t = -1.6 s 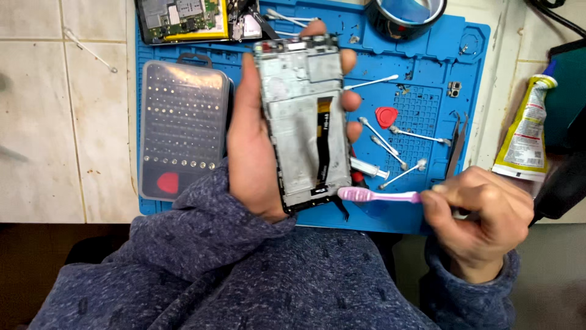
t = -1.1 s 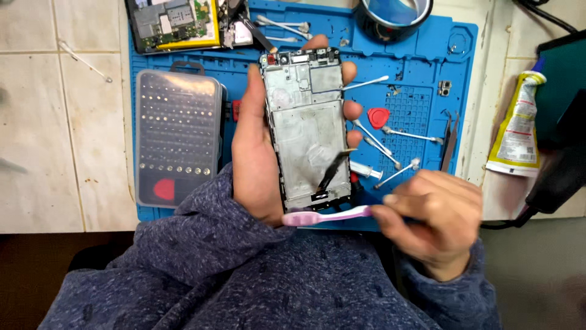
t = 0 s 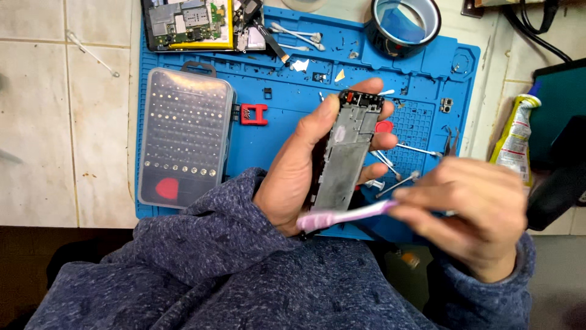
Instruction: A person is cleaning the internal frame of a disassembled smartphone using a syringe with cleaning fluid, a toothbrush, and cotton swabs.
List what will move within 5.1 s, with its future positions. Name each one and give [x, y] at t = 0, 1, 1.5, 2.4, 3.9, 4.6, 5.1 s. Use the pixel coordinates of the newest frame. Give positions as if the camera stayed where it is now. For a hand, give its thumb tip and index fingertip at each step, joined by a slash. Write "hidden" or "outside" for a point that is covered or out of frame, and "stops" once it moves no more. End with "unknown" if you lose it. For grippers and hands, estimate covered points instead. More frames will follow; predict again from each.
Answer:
smartphone internal frame with flex cable: [342, 160] [350, 167] [352, 174] [359, 178] [344, 163] [336, 161] [313, 147]
pink and white toothbrush: [375, 209] [391, 197] [405, 166] [457, 141] [382, 195] [410, 217] [400, 199]
left hand: [333, 100]/[379, 86] [336, 103]/[388, 93] [312, 112]/[392, 103] [335, 117]/[402, 104] [303, 90]/[379, 84] [286, 87]/[368, 73] [241, 84]/[315, 51]
right hand: [389, 213]/[397, 198] [404, 203]/[420, 191] [424, 181]/[436, 176] [484, 156]/[495, 155] [395, 202]/[412, 201] [423, 217]/[445, 211] [416, 219]/[414, 197]

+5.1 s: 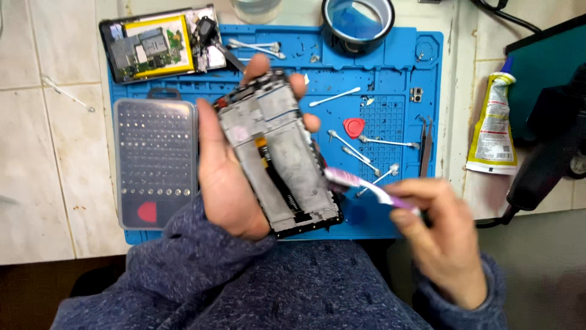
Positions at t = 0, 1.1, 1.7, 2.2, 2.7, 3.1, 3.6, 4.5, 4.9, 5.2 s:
smartphone internal frame with flex cable: [278, 154] [251, 141] [263, 145] [271, 145] [273, 140] [273, 141] [283, 146] [310, 176] stops
pink and white toothbrush: [380, 193] [348, 197] [338, 165] [333, 134] [335, 137] [355, 181] [350, 165] [371, 146] [355, 139] [381, 130]
left hand: [197, 102]/[263, 61] [159, 113]/[215, 57] [178, 118]/[232, 68] [193, 110]/[254, 69] [196, 108]/[252, 62] [196, 107]/[245, 60] [208, 108]/[270, 69] [266, 109]/[346, 106] [268, 111]/[347, 112] [267, 107]/[345, 106]
right hand: [397, 212]/[395, 190] [360, 228]/[360, 206] [357, 194]/[348, 170] [348, 161]/[342, 137] [350, 169]/[347, 142] [370, 203]/[364, 184] [362, 185]/[358, 171] [389, 146]/[390, 141] [368, 143]/[376, 130] [398, 125]/[402, 126]

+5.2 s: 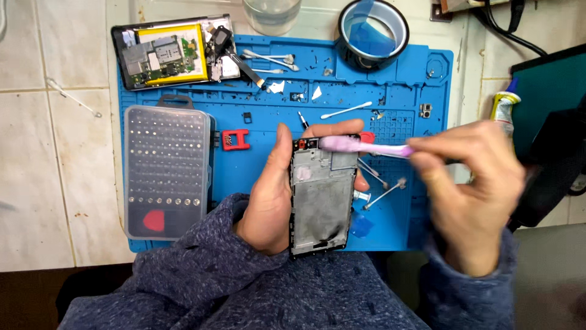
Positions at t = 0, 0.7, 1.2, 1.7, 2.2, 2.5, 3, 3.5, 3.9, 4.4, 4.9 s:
smartphone internal frame with flex cable: [323, 194] [320, 193] [321, 193] [309, 183] [303, 178] [301, 177] [306, 177] [319, 190] [324, 192] [293, 191] [281, 194]
pink and white toothbrush: [394, 150] [406, 171] [353, 212] [370, 224] [395, 237] [401, 230] [377, 238] [415, 192] [353, 216] [402, 149] [411, 155]
left hand: [284, 125]/[360, 125] [272, 128]/[351, 122] [267, 120]/[350, 117] [248, 114]/[333, 104] [234, 114]/[315, 98] [234, 115]/[313, 98] [240, 111]/[321, 97] [269, 113]/[344, 113] [290, 129]/[341, 111] [225, 133]/[306, 119] [193, 146]/[289, 120]
right hand: [411, 146]/[415, 147] [421, 164]/[425, 160] [367, 204]/[366, 192] [388, 215]/[388, 205] [413, 224]/[420, 218] [416, 216]/[424, 210] [387, 228]/[395, 220] [440, 187]/[446, 177] [376, 200]/[385, 201] [426, 158]/[443, 135] [405, 172]/[421, 175]

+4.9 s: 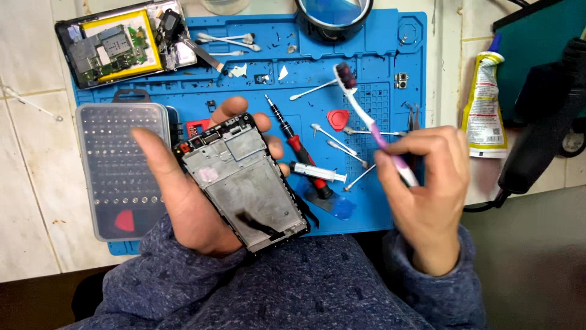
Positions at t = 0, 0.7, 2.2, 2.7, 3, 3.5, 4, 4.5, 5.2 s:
smartphone internal frame with flex cable: [243, 183] [271, 174] [278, 194] [265, 196] [261, 192] [262, 188] [257, 192] stops
pink and white toothbrush: [374, 128] [286, 108] stops
white cotton swab: [361, 177] [361, 177] [363, 190] [257, 165] [278, 149] [265, 166] [257, 161] [247, 170] [250, 158]
left hand: [137, 141]/[242, 104] [185, 126]/[278, 104] [206, 116]/[296, 98] [208, 115]/[276, 98] [200, 114]/[269, 95] [201, 111]/[270, 93] [202, 114]/[271, 97] [192, 114]/[271, 96] [196, 116]/[277, 96]
right hand: [380, 148]/[396, 149] [417, 141]/[426, 144] [360, 195]/[363, 185] [268, 167]/[254, 148] [293, 149]/[296, 137] [269, 177]/[280, 165] [269, 168]/[272, 159] [258, 176]/[267, 172] [269, 165]/[268, 162]

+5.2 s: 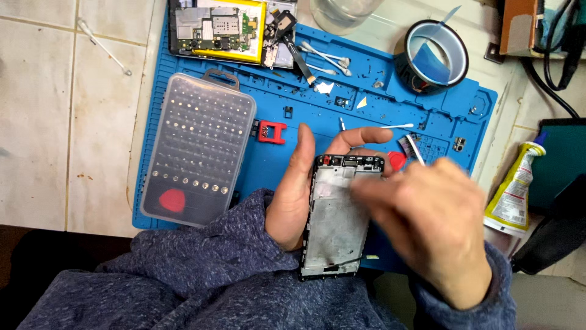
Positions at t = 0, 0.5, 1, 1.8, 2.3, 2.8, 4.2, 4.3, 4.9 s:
smartphone internal frame with flex cable: [339, 217] [341, 216] [329, 220] [346, 220] [352, 215] [358, 215] [341, 208] stops
white cotton swab: [346, 184] [351, 183] [339, 195] [373, 179] [382, 183] [389, 181] [395, 183] [380, 198] [391, 196]
left hand: [301, 126]/[389, 135] [306, 126]/[383, 131] [314, 138]/[379, 131] [300, 167]/[369, 125] [317, 192]/[373, 134] [332, 175]/[375, 135] [301, 126]/[363, 122] stops
right hand: [362, 196]/[357, 191] [362, 189]/[361, 183] [352, 205]/[349, 190] [371, 197]/[374, 169] [397, 190]/[393, 178] [399, 182]/[403, 187] [400, 191]/[404, 187] [385, 207]/[388, 204] [395, 200]/[399, 203]

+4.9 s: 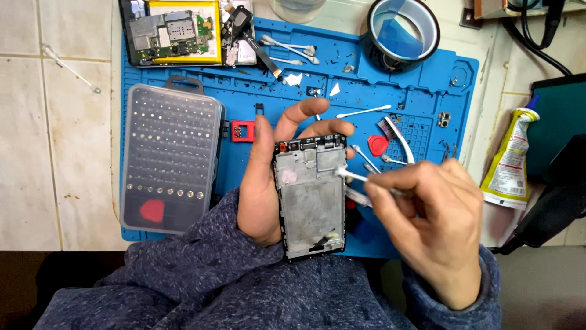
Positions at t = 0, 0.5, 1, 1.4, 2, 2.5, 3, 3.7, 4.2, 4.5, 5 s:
white cotton swab: [365, 180] [391, 177] [361, 181] [348, 180] [353, 174] [338, 170] [347, 181] [354, 161] [351, 163] [349, 165] [326, 168]
left hand: [259, 119]/[325, 109] [258, 118]/[325, 109] [260, 120]/[327, 110] [261, 117]/[326, 109] [264, 120]/[329, 112] [268, 122]/[333, 113] [265, 121]/[333, 113] [270, 123]/[334, 112] stops
right hand: [370, 183]/[374, 186] [395, 178]/[401, 176] [363, 183]/[370, 183] [354, 181]/[359, 177] [359, 175]/[366, 178] [339, 178]/[349, 179] [351, 189]/[357, 186] [359, 168]/[365, 170] [356, 163]/[364, 167] [353, 170]/[359, 170] [334, 171]/[337, 175]

